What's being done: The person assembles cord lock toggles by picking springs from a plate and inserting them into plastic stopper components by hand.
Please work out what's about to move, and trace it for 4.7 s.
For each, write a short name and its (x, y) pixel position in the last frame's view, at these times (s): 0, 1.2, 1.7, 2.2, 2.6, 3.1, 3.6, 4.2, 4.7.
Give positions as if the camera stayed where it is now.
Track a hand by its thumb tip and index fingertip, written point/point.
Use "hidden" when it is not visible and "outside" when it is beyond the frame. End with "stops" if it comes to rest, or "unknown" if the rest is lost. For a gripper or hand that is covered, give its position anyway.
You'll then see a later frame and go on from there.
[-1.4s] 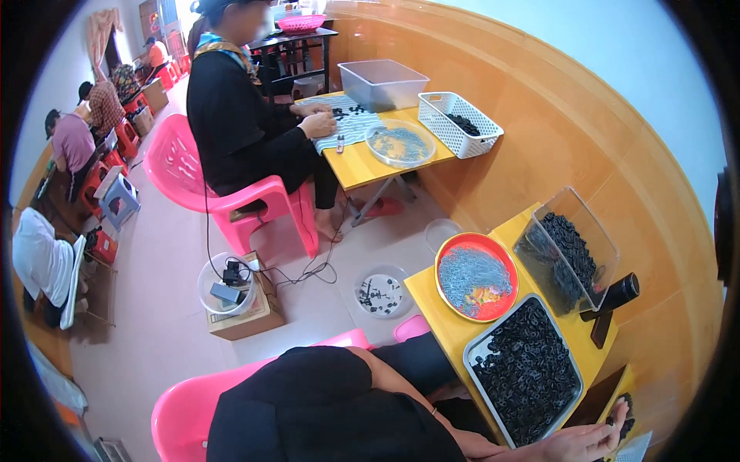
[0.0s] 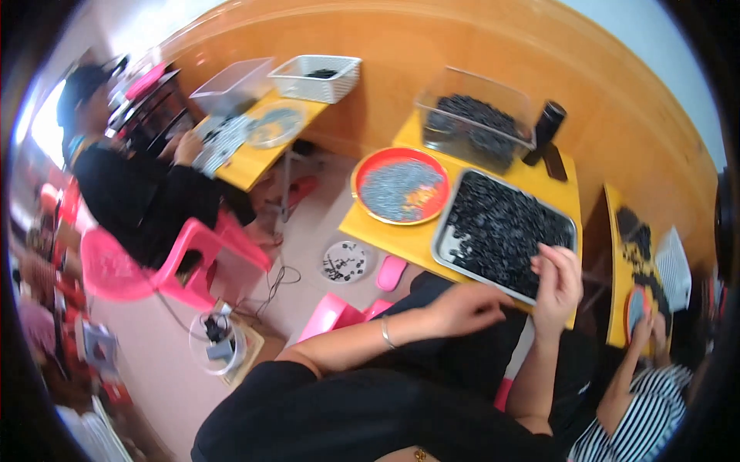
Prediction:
left hand: (502, 313)/(510, 304) (459, 240)/(465, 236) (482, 240)/(492, 233) (479, 245)/(486, 239) (478, 247)/(484, 240) (479, 252)/(485, 239) (479, 255)/(488, 243) (480, 259)/(489, 247) (482, 260)/(488, 249)
right hand: (551, 257)/(548, 246) (493, 260)/(497, 253) (495, 260)/(500, 255) (497, 262)/(498, 254) (497, 262)/(495, 255) (496, 263)/(496, 254) stops

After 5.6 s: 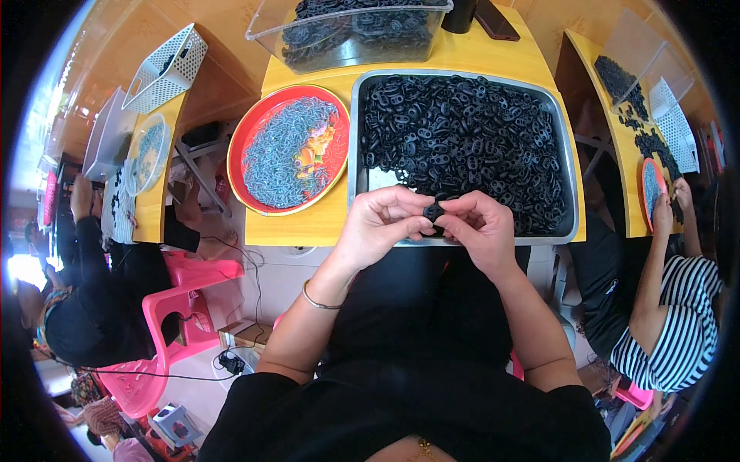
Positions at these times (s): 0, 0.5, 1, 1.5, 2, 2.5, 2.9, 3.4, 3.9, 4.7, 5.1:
small metal spring: hidden hidden hidden hidden hidden hidden hidden hidden hidden (390, 169) (420, 190)
left hand: (426, 219)/(432, 199) (426, 216)/(433, 191) (427, 217)/(428, 193) (431, 220)/(421, 206) (430, 215)/(418, 206) (443, 209)/(430, 199) outside (340, 139)/(342, 132) (337, 127)/(337, 125) (387, 164)/(387, 156) (417, 191)/(416, 181)
right hand: (444, 216)/(445, 205) (438, 221)/(442, 198) (432, 233)/(432, 206) (434, 232)/(433, 208) (432, 232)/(431, 207) (436, 225)/(439, 197) (438, 210)/(443, 175) (441, 209)/(439, 197) (441, 209)/(437, 198) (401, 196)/(396, 188) (441, 193)/(442, 186)

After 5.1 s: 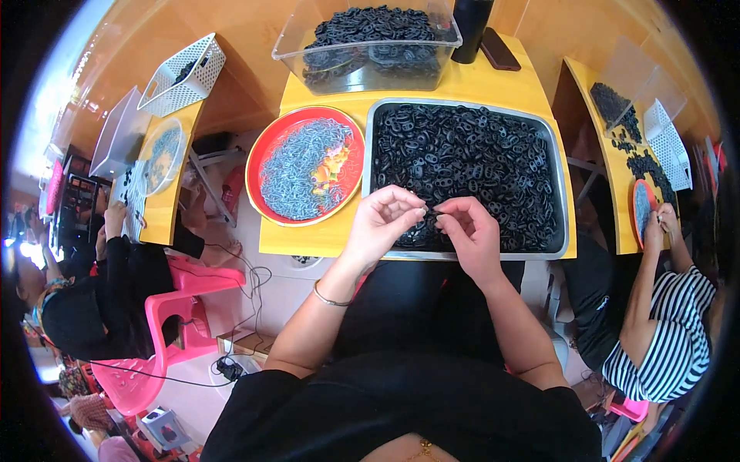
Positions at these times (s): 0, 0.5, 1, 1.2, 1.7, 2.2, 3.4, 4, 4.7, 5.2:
left hand: (422, 210)/(422, 201) (427, 216)/(430, 207) (427, 217)/(425, 195) (428, 219)/(424, 194) (431, 216)/(429, 203) (429, 213)/(430, 208) (426, 213)/(428, 211) (420, 216)/(426, 201) (412, 222)/(418, 208) (421, 208)/(425, 195)

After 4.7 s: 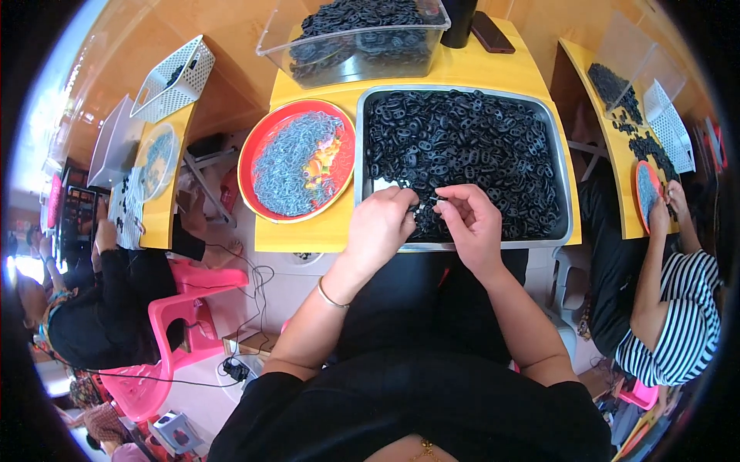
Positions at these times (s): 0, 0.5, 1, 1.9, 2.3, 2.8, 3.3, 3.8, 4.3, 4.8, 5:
black plastic toggle base: (439, 200) (436, 200) (436, 203) (434, 208) (430, 214) (434, 223) (429, 215) (430, 218) hidden hidden hidden
black plastic toggle cover: hidden (421, 198) (426, 201) (432, 208) (428, 214) (433, 223) (428, 215) (429, 218) hidden hidden hidden
left hand: (410, 212)/(415, 198) (417, 197)/(420, 183) (419, 199)/(422, 185) (426, 208)/(431, 194) (422, 206)/(424, 189) (426, 217)/(416, 199) (422, 209)/(414, 194) (421, 209)/(418, 190) (365, 27)/(362, 18) (331, 165)/(334, 159) (318, 173)/(318, 170)
right hand: (446, 202)/(443, 190) (445, 206)/(442, 193) (442, 207)/(441, 195) (439, 212)/(447, 201) (428, 229)/(428, 196) (429, 231)/(431, 212) (431, 227)/(427, 199) (432, 225)/(430, 204) (438, 211)/(437, 182) (438, 209)/(435, 192) (438, 209)/(435, 194)

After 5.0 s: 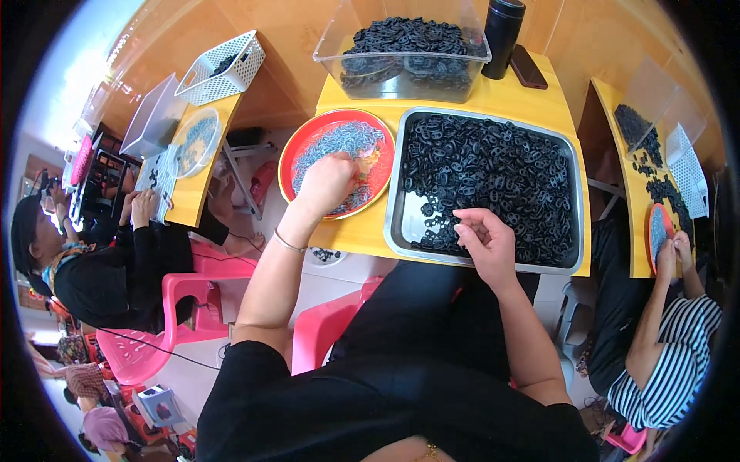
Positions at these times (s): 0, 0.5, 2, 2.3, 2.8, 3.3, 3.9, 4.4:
small metal spring: hidden hidden (434, 198) (449, 210) (452, 216) stops
left hand: (355, 177)/(355, 175) (354, 165)/(354, 162) (431, 197)/(437, 189) (444, 208)/(448, 201) (448, 218)/(448, 196) (448, 222)/(448, 194) (449, 220)/(449, 203) (449, 219)/(449, 219)
right hand: (461, 225)/(460, 211) (461, 223)/(460, 211) (446, 219)/(445, 213) (462, 221)/(462, 212) stops

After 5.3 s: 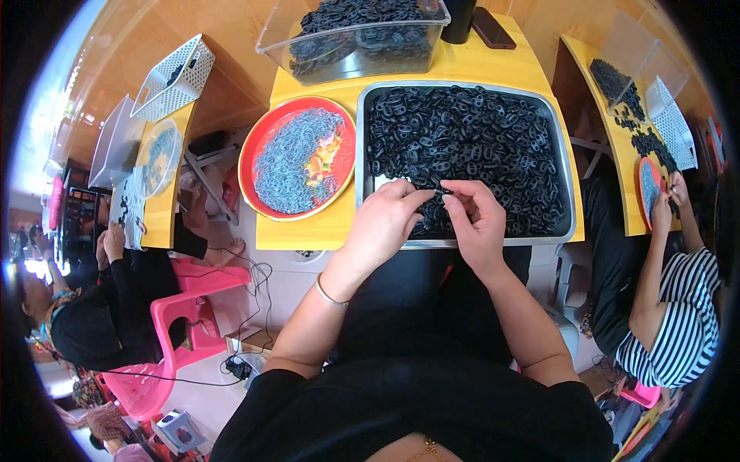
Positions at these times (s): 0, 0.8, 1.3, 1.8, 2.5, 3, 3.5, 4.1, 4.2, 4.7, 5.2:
black plastic toggle base: (444, 192) (442, 192) (440, 192) (439, 193) (441, 193) (438, 200) (437, 201) (434, 204) stops
black plastic toggle cover: hidden hidden hidden hidden (418, 189) (415, 200) (420, 200) (420, 198) (422, 199) stops
left hand: (423, 213)/(430, 196) (408, 216)/(418, 199) (389, 203)/(398, 196) (399, 217)/(403, 211) (418, 196)/(426, 188) (416, 198)/(416, 183) (419, 206)/(422, 186) (414, 200)/(409, 186) (416, 202)/(413, 184) (423, 211)/(421, 191) (423, 211)/(422, 191)
right hand: (451, 195)/(448, 181) (449, 197)/(445, 183) (446, 197)/(443, 184) (445, 197)/(443, 184) (447, 198)/(444, 185) (447, 204)/(444, 193) (445, 207)/(442, 192) (441, 210)/(439, 197) stops

